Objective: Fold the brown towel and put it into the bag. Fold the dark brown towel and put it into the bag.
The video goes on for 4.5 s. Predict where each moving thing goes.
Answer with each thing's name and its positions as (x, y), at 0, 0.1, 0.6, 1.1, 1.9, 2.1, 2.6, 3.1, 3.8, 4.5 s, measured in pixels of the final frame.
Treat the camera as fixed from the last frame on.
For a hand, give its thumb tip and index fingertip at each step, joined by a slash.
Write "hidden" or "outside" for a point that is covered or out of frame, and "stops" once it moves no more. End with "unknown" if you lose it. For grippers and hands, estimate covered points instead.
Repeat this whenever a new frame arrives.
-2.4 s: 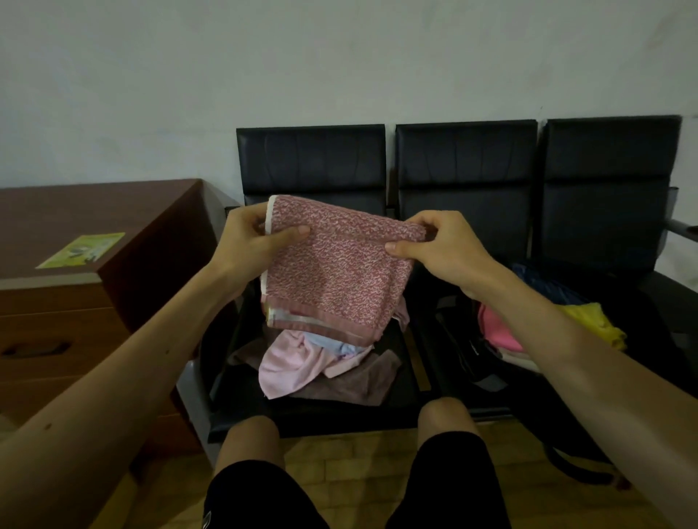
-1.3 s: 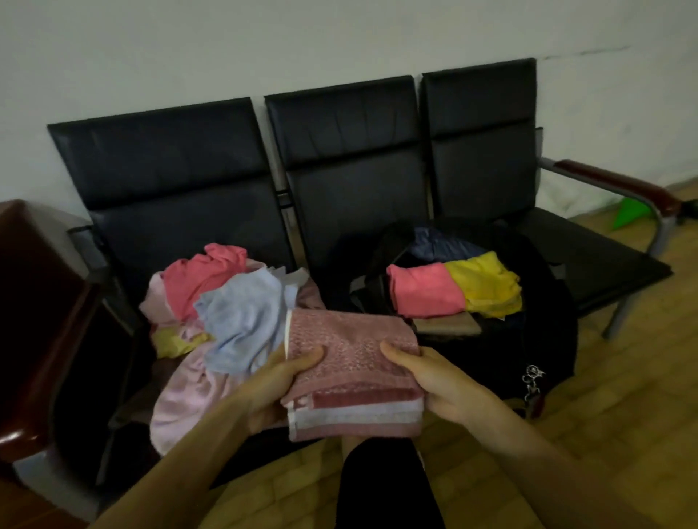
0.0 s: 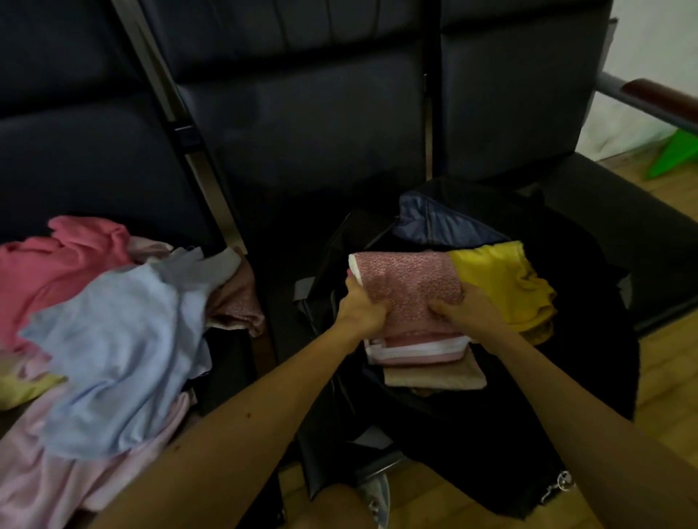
patterned reddish-brown towel: (410, 300) (412, 299) (401, 318) stops
dark brown towel: (142, 510) (142, 510) (142, 510) (123, 519) outside hidden hidden hidden hidden outside
left hand: (388, 299)/(355, 271) (395, 291)/(363, 260) (112, 398)/(104, 407) (197, 485)/(194, 466) outside unknown
right hand: (426, 302)/(443, 288) (429, 296)/(446, 287) (181, 442)/(189, 433) (197, 447)/(209, 455) outside unknown

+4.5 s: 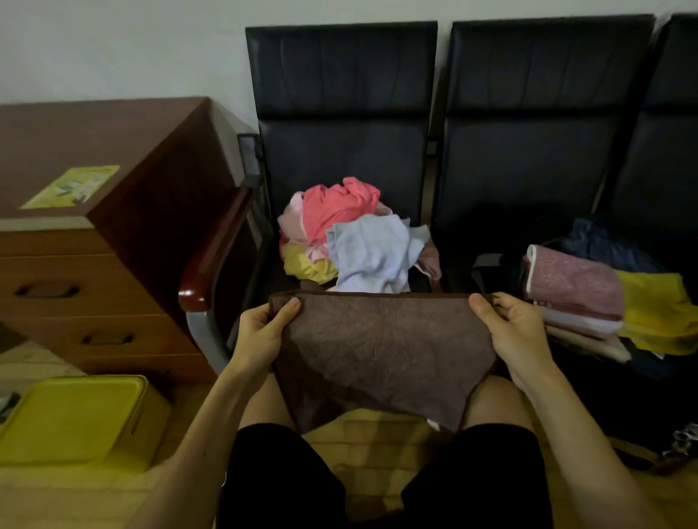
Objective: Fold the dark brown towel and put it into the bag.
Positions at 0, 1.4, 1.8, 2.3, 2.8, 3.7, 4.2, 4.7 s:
dark brown towel: (380, 354) (371, 367) (380, 355) (385, 332) (395, 347) (369, 376) (382, 374) (390, 333)
left hand: (297, 300)/(307, 307) (378, 326)/(383, 328) (373, 331)/(383, 335) (341, 308)/(353, 317) (352, 287)/(371, 289) (300, 283)/(352, 295) (349, 347)/(358, 348) (362, 310)/(374, 295)
right hand: (472, 294)/(464, 306) (381, 317)/(372, 327) (434, 312)/(425, 321) (411, 305)/(413, 309) (437, 281)/(426, 286) (390, 344)/(388, 328) (406, 344)/(399, 344) (418, 302)/(407, 293)

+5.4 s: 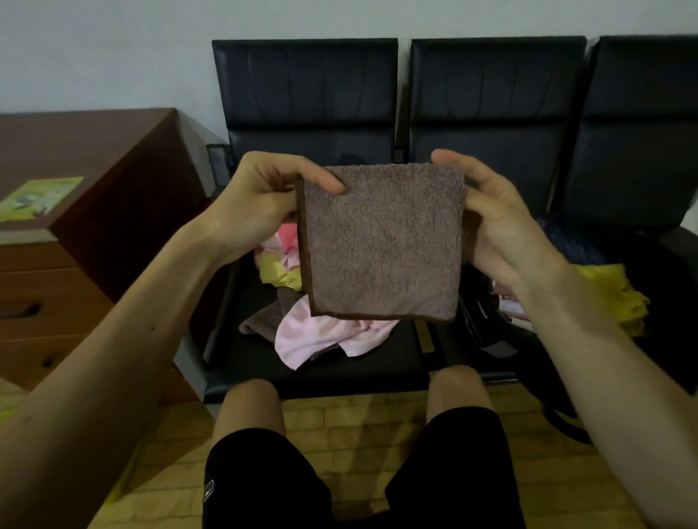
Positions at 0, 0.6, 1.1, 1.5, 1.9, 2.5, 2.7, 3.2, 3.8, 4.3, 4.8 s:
dark brown towel: (382, 242) (385, 250) (388, 280) (387, 341) (439, 364) (501, 377) (515, 392) (583, 352) (565, 360) (554, 326) (546, 327)
left hand: (321, 193)/(345, 189) (323, 212)/(334, 161) (362, 278)/(366, 258) (364, 330)/(371, 319) (377, 354)/(413, 350) (476, 373)/(471, 362) (490, 388)/(487, 369) (556, 344)/(564, 333) (550, 347)/(550, 345) (528, 324)/(534, 320) (516, 328)/(518, 313)
right hand: (437, 184)/(429, 155) (409, 250)/(407, 227) (403, 268)/(411, 245) (419, 342)/(412, 317) (476, 356)/(482, 362) (524, 383)/(534, 379) (536, 406)/(546, 395) (602, 361)/(611, 356) (580, 367)/(586, 364) (570, 340)/(577, 330) (567, 342)/(571, 327)

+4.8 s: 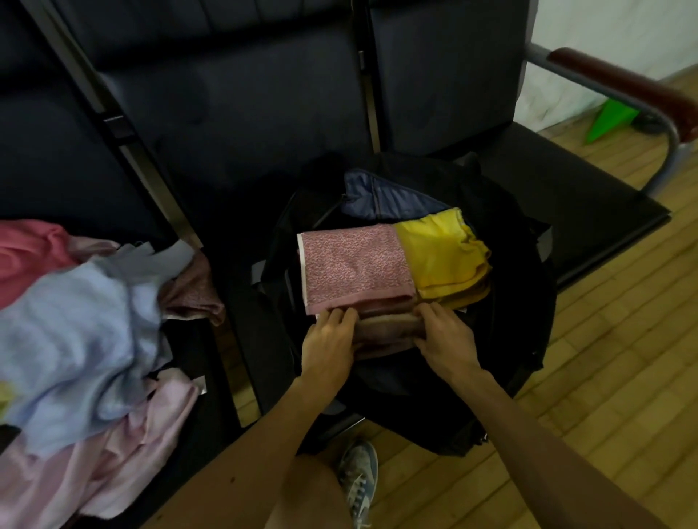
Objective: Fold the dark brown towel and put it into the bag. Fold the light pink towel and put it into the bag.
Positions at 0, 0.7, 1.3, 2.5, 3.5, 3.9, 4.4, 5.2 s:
light pink towel: (98, 464) (98, 464) (80, 468) hidden hidden hidden outside outside
left hand: (354, 348)/(351, 326) (69, 432)/(64, 440) outside/(46, 506) unknown
right hand: (415, 342)/(417, 320) (186, 441)/(198, 422) (48, 523)/(64, 493) unknown

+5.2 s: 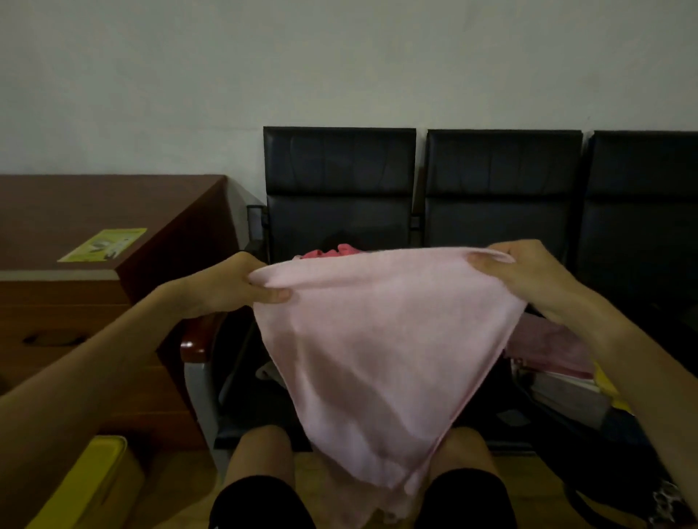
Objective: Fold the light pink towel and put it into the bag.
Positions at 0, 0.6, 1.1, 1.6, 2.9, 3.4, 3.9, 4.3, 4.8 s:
light pink towel: (382, 354) (371, 380) (371, 389) (364, 405) (364, 402) (360, 351) (378, 354) (384, 357) (370, 368)
left hand: (291, 296)/(290, 299) (277, 302)/(291, 313) (288, 322)/(307, 327) (353, 354)/(372, 360) (364, 352)/(376, 356) (313, 289)/(328, 295) (320, 278)/(335, 283) (344, 268)/(360, 271) (352, 262)/(370, 266)
right hand: (470, 257)/(468, 269) (461, 312)/(451, 325) (445, 325)/(433, 338) (398, 364)/(386, 381) (382, 393)/(409, 369) (397, 283)/(406, 279) (412, 291)/(430, 290) (431, 286)/(427, 279) (367, 413)/(361, 396)

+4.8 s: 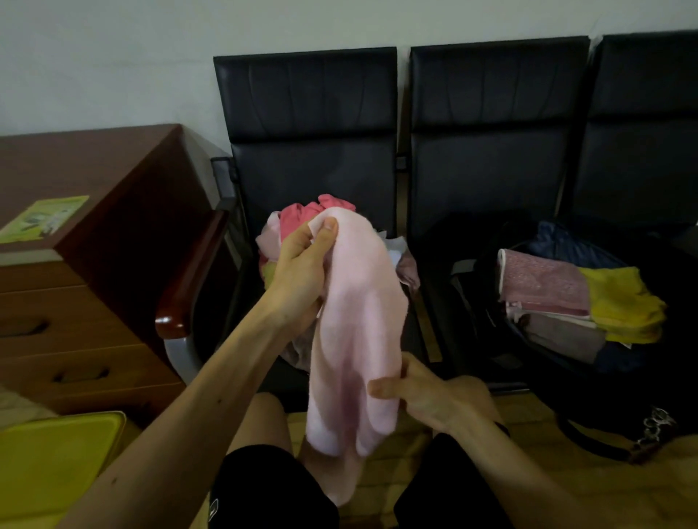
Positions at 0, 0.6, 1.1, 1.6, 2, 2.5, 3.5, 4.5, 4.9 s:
light pink towel: (358, 338) (386, 352) (378, 364) (360, 387) (368, 352) (354, 326) (348, 317) (354, 327) (372, 353)
left hand: (328, 219)/(350, 222) (311, 296)/(346, 296) (354, 344)/(392, 360) (341, 307)/(356, 318) (345, 318)/(346, 301) (318, 263)/(310, 228) (299, 235)/(287, 218) (315, 235)/(329, 241) (335, 227)/(350, 224)
right hand: (358, 388)/(351, 366) (394, 283)/(370, 296) (407, 261)/(381, 269) (368, 339)/(361, 347) (401, 294)/(386, 294) (392, 261)/(394, 227) (403, 243)/(400, 229) (431, 257)/(421, 247) (383, 364)/(382, 356)

